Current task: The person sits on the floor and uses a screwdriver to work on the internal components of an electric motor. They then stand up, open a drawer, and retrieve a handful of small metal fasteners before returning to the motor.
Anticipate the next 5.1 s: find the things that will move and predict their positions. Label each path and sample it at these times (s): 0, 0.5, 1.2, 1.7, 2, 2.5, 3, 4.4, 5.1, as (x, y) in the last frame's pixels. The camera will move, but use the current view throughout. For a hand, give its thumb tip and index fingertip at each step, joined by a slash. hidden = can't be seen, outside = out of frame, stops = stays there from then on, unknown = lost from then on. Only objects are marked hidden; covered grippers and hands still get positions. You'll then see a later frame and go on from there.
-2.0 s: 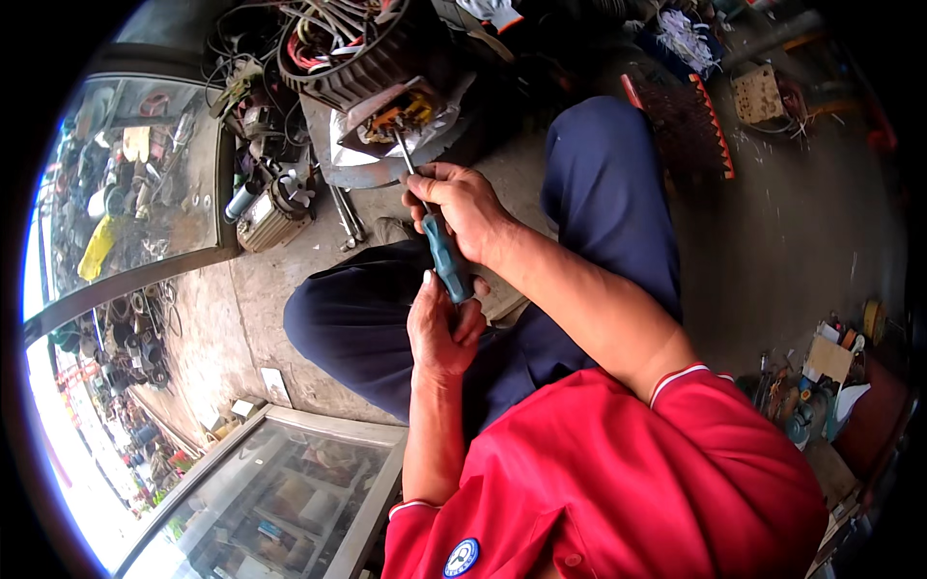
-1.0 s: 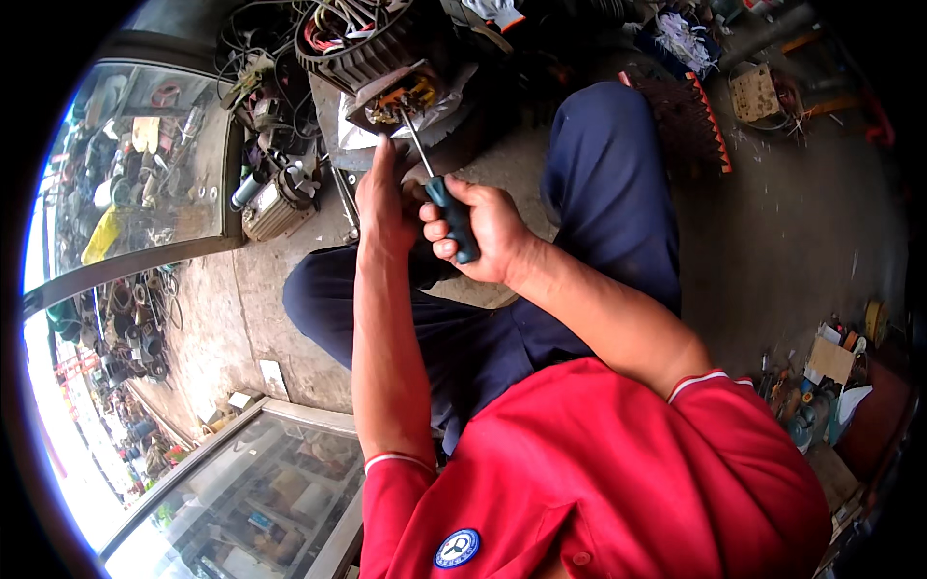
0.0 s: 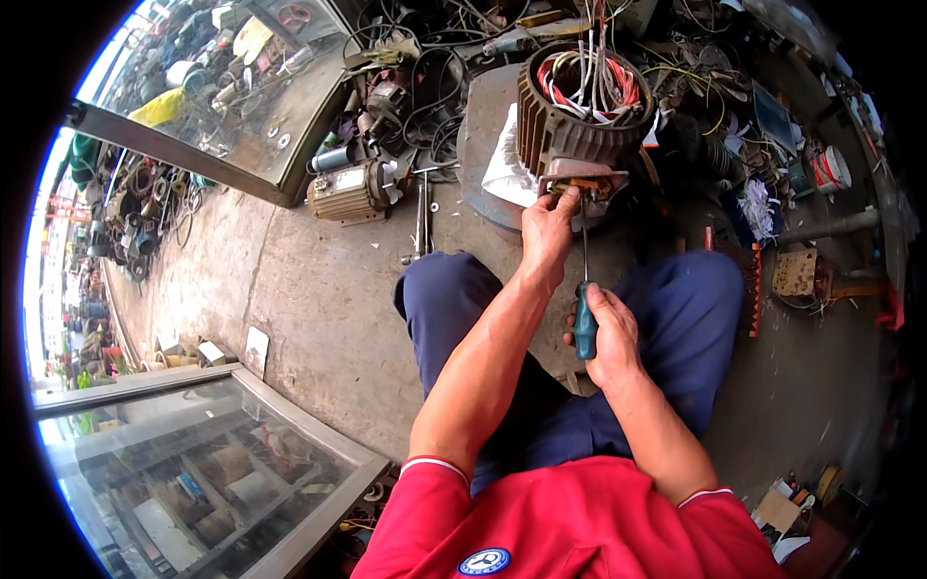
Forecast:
teal-handled screwdriver: (585, 291) (583, 288) (575, 286) (585, 283) (583, 309) (622, 293) (639, 285) (610, 310) (595, 317)
left hand: (574, 190)/(576, 200) (565, 185)/(571, 198) (563, 186)/(566, 198) (559, 187)/(562, 200) (548, 235)/(549, 226) (595, 274)/(591, 253) (594, 280)/(591, 267) (571, 205)/(563, 201) (564, 198)/(557, 194)
right hand: (594, 286)/(583, 295) (597, 280)/(580, 289) (593, 276)/(566, 286) (604, 272)/(572, 279) (596, 296)/(575, 308) (602, 289)/(606, 289) (623, 273)/(622, 276) (600, 309)/(597, 312) (585, 321)/(582, 322)

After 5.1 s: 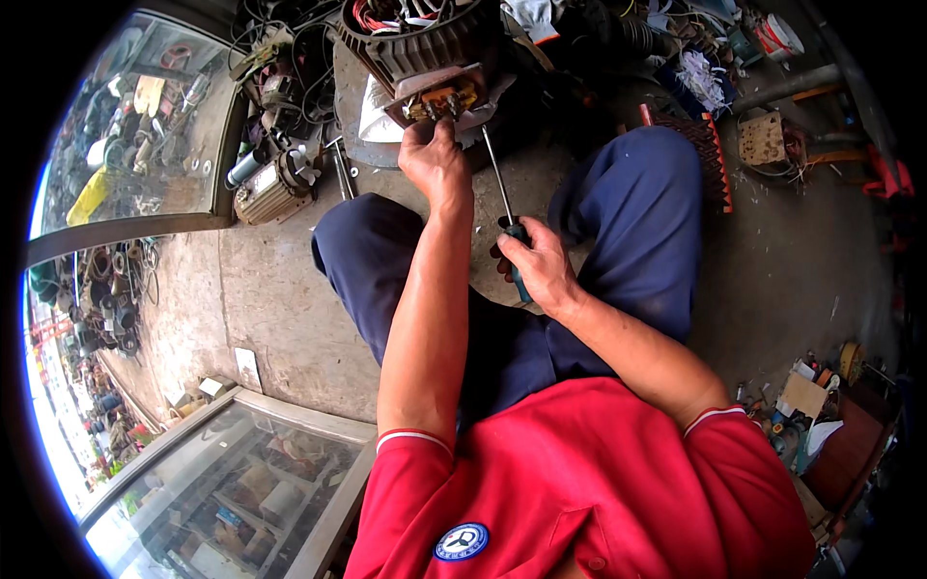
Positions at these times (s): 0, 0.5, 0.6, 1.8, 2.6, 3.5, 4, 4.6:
teal-handled screwdriver: (514, 230) (490, 220) (489, 216) (485, 211) stops
left hand: (443, 119)/(437, 117) (447, 131)/(461, 137) (446, 131)/(458, 132) (444, 124)/(456, 127) stops
right hand: (501, 238)/(502, 239) (488, 231)/(484, 207) (485, 227)/(482, 202) (483, 219)/(475, 196) (475, 218)/(468, 197) stops

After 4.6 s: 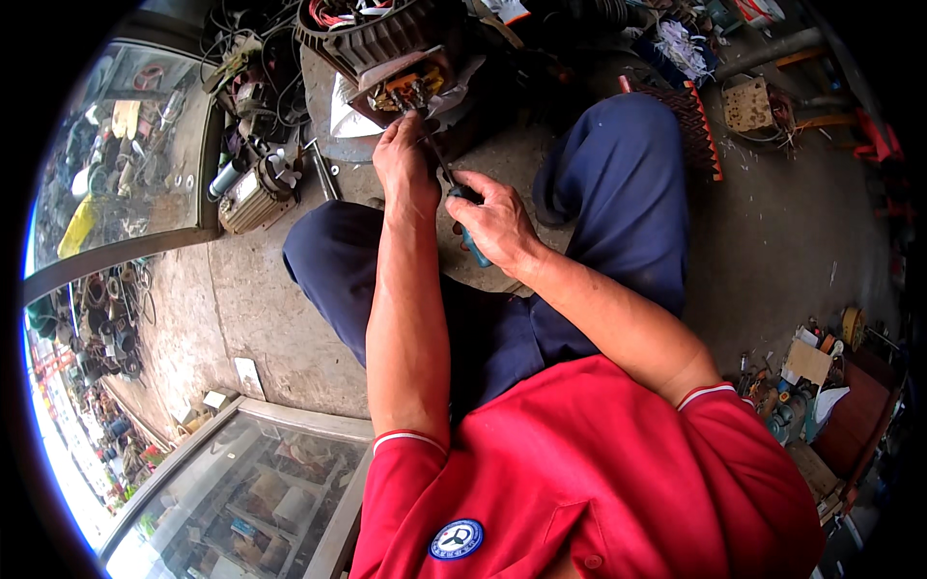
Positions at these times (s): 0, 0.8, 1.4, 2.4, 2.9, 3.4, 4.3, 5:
left hand: (410, 112)/(423, 114) (419, 114)/(429, 123) (427, 116)/(431, 131) (430, 122)/(437, 136) (436, 121)/(438, 139) (438, 125)/(435, 139) (391, 89)/(420, 94) (398, 90)/(419, 94)
right hand: (447, 202)/(445, 179) (456, 203)/(452, 208) (470, 200)/(461, 206) (473, 200)/(463, 208) (474, 203)/(470, 213) (467, 210)/(467, 216) (462, 209)/(461, 206) (462, 198)/(467, 200)

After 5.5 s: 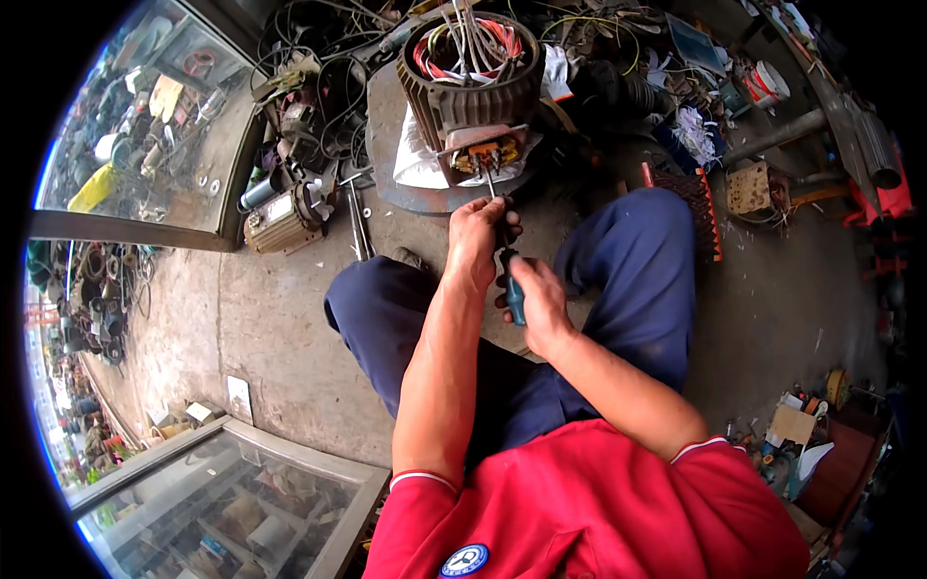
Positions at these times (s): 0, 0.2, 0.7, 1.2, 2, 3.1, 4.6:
left hand: (501, 197)/(506, 202) (507, 195)/(510, 200) (505, 190)/(510, 196) (506, 185)/(512, 194) (477, 152)/(484, 161) (498, 190)/(506, 199) (505, 184)/(493, 200)
right hand: (517, 259)/(511, 269) (528, 258)/(517, 273) (533, 260)/(516, 279) (528, 265)/(518, 273) (515, 261)/(511, 270) (513, 259)/(513, 264) (537, 258)/(525, 269)

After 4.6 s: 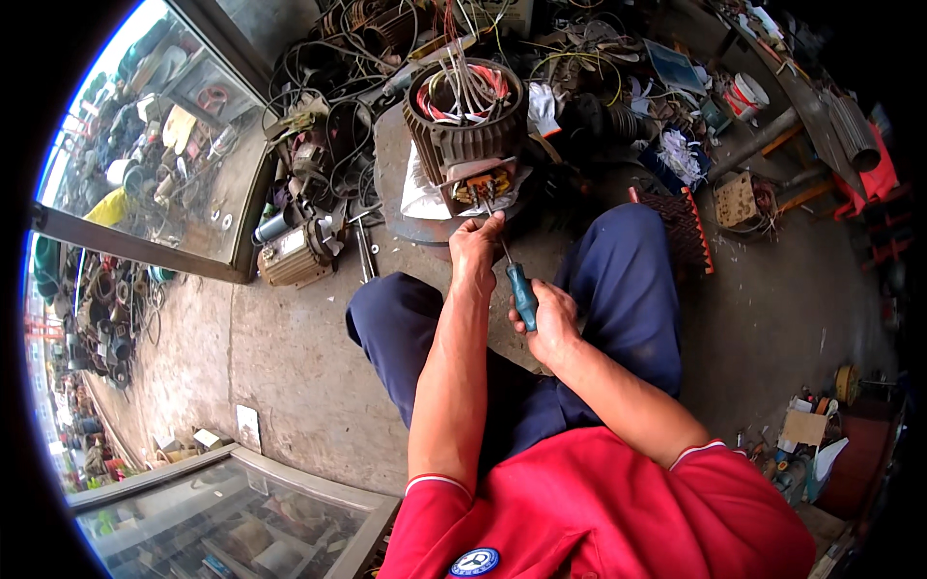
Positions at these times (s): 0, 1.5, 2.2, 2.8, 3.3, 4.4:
right hand: (532, 278)/(521, 289) (529, 274)/(513, 288) (516, 286)/(520, 290) (517, 273)/(506, 286) (528, 272)/(519, 288) (512, 284)/(519, 285)

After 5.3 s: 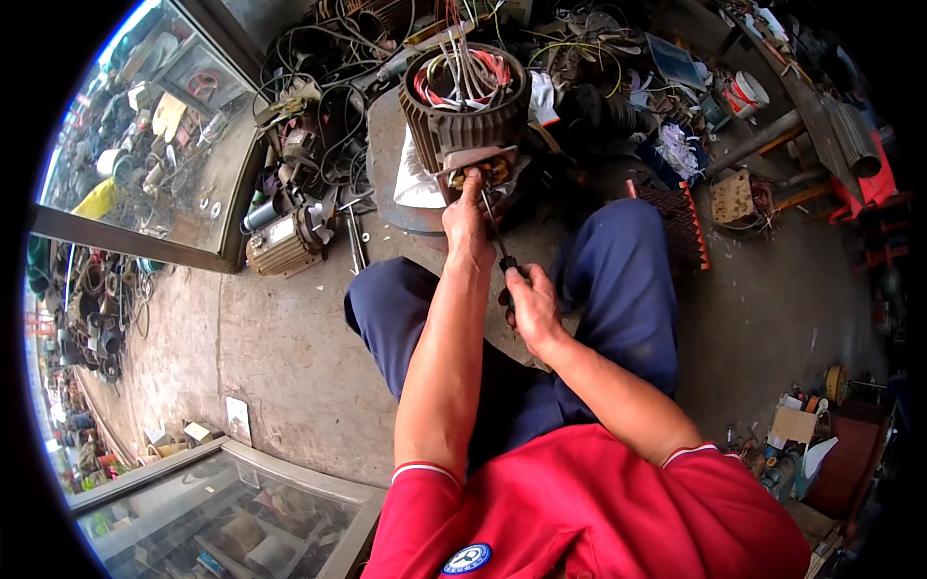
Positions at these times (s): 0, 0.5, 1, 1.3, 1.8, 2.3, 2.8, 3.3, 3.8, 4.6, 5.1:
left hand: (474, 172)/(479, 179) (495, 200)/(507, 217) (493, 209)/(501, 221) (493, 207)/(499, 219) (495, 205)/(495, 220) (496, 237)/(516, 259) (501, 231)/(513, 250) (501, 237)/(514, 257) (488, 223)/(502, 239) (488, 221)/(499, 235) (488, 214)/(500, 228)

